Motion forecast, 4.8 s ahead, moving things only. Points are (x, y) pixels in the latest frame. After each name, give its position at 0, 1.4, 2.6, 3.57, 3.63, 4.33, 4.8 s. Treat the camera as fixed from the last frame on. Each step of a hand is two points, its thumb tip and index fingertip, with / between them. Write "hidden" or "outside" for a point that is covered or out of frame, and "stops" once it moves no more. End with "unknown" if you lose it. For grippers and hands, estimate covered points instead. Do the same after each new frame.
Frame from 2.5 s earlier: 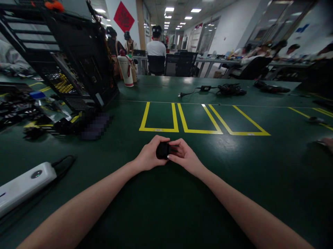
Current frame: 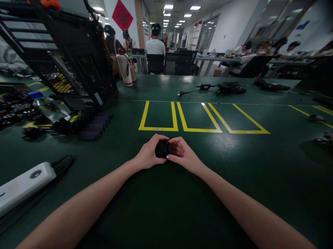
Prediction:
small black rounded plastic device: (162, 149) (162, 148) (162, 149) (163, 146) (163, 146) outside outside
left hand: (167, 159)/(169, 140) (167, 159)/(168, 140) (166, 159)/(168, 140) (167, 154)/(166, 137) (167, 155)/(166, 138) outside/(141, 236) outside
right hand: (169, 157)/(169, 144) (169, 155)/(169, 144) (173, 158)/(168, 152) (171, 149)/(170, 138) (171, 150)/(171, 138) outside/(137, 237) outside/(133, 240)

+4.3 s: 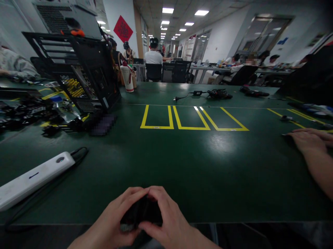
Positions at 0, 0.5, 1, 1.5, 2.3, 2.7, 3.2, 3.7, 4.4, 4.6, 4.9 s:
small black rounded plastic device: (137, 213) (102, 217) hidden hidden (159, 144) stops
left hand: (135, 223)/(147, 191) (107, 226)/(119, 206) unknown
right hand: (143, 228)/(144, 194) (136, 231)/(141, 195) (257, 183)/(261, 178) (228, 177)/(230, 170) (164, 143)/(163, 139) (166, 146)/(164, 139) (167, 145)/(165, 140) (167, 150)/(164, 141) stops

